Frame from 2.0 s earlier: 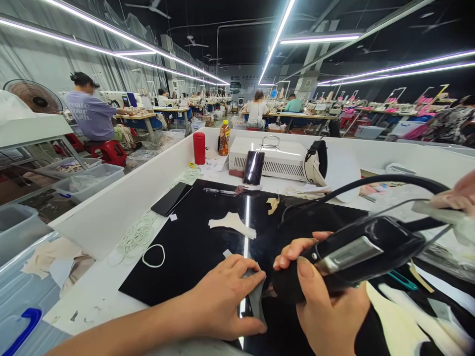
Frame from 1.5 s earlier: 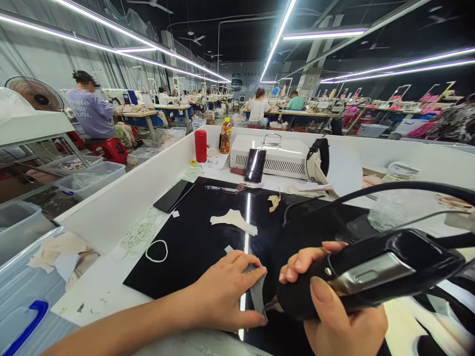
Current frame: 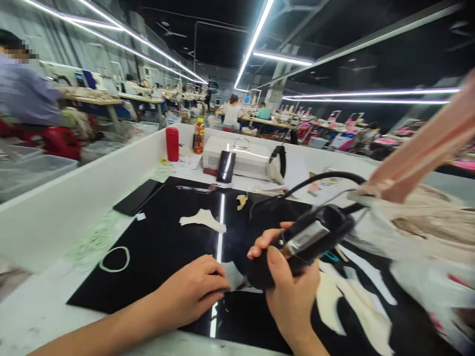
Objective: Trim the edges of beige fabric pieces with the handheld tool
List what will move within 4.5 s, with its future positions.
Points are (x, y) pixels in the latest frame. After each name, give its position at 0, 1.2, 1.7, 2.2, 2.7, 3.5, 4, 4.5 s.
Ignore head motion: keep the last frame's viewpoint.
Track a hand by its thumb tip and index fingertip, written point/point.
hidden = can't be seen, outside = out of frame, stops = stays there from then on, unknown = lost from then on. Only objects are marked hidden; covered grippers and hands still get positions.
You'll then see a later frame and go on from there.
black handheld hot-knife cutter: (303, 242) (303, 245) (295, 247) (304, 250) (315, 242) (325, 238) (339, 225) (339, 225)
thin beige fabric piece: (232, 276) (229, 277) (227, 279) (226, 283) (232, 283) (234, 283) (228, 280) (207, 252)
left hand: (218, 293)/(231, 293) (220, 310)/(231, 290) (218, 318)/(233, 290) (221, 316)/(227, 296) (230, 325)/(241, 288) (227, 317)/(240, 285) (219, 278)/(223, 275) (208, 247)/(208, 239)
right hand: (264, 242)/(281, 230) (264, 242)/(278, 231) (258, 249)/(271, 234) (264, 251)/(277, 236) (276, 239)/(292, 230) (284, 235)/(301, 228) unknown

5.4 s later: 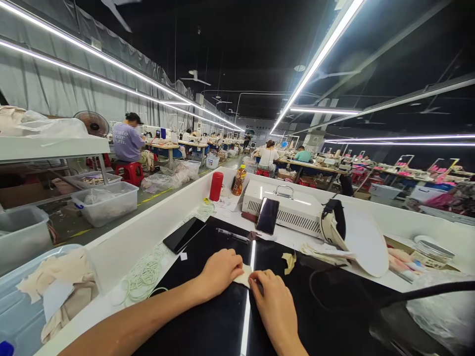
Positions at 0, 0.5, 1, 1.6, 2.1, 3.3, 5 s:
thin beige fabric piece: (242, 275) (258, 290) (245, 274) stops
left hand: (241, 270)/(240, 273) (253, 291)/(254, 294) outside outside outside outside outside

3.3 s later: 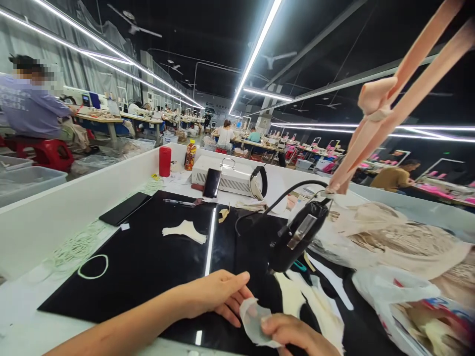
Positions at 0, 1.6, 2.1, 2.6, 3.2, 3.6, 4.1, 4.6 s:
thin beige fabric piece: hidden (196, 302) (205, 317) (197, 295) (209, 283) (210, 283) (212, 283) hidden
left hand: (257, 273)/(255, 311) (198, 283)/(194, 284) (214, 291)/(204, 294) (205, 266)/(201, 286) (197, 284)/(199, 295) (195, 288)/(200, 289) (193, 288)/(200, 285) unknown

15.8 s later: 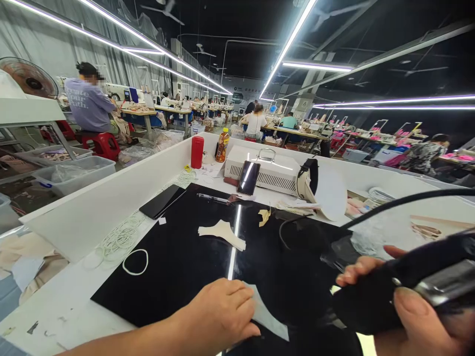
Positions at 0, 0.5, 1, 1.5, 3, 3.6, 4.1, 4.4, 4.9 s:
black handheld hot-knife cutter: (416, 287) (339, 252) (334, 252) (326, 248) (389, 284) (390, 298) (389, 294) (388, 293) (394, 293)
thin beige fabric piece: (262, 311) (261, 313) (262, 312) (261, 311) (260, 308) (264, 313) (255, 301) stops
narrow beige fabric piece: (266, 315) (266, 316) (266, 316) (265, 315) (264, 313) (268, 316) (279, 325) stops
left hand: (265, 338)/(248, 312) (262, 335)/(248, 309) (264, 332)/(249, 309) (263, 331)/(248, 310) (260, 328)/(253, 310) (268, 336)/(263, 316) outside/(282, 332) outside/(282, 331) outside/(280, 329)
right hand: (372, 275)/(377, 250) (294, 247)/(310, 236) (291, 245)/(308, 236) (288, 241)/(303, 231) (331, 273)/(348, 260) (337, 285)/(356, 272) (337, 284)/(357, 270) (333, 285)/(357, 272) (338, 283)/(359, 270)

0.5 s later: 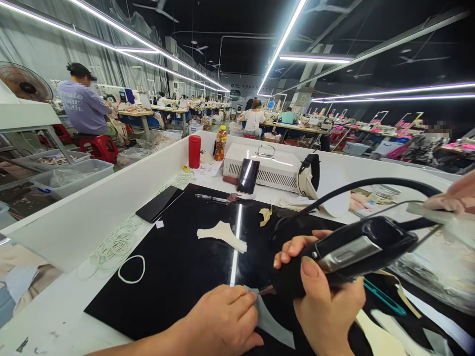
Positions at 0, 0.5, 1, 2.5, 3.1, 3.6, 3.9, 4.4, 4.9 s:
black handheld hot-knife cutter: (347, 255) (341, 255) (333, 251) (404, 289) (406, 305) (405, 300) (403, 298) (410, 300) (405, 298)
thin beige fabric piece: (266, 318) (266, 318) (265, 317) (264, 315) (269, 321) (259, 306) stops
narrow beige fabric piece: (270, 322) (270, 322) (270, 321) (268, 319) (273, 324) (284, 332) stops
left hand: (267, 343)/(252, 314) (269, 341)/(252, 315) (268, 339)/(252, 317) (265, 336)/(257, 316) (273, 345)/(267, 324) outside/(288, 340) outside/(288, 339) outside/(286, 336) outside/(287, 339)
right hand: (299, 251)/(315, 238) (295, 249)/(313, 238) (292, 244)/(308, 233) (340, 280)/(358, 264) (347, 293)/(368, 277) (347, 291)/(368, 275) (342, 291)/(368, 277) (348, 290)/(370, 275) (344, 283)/(366, 273)

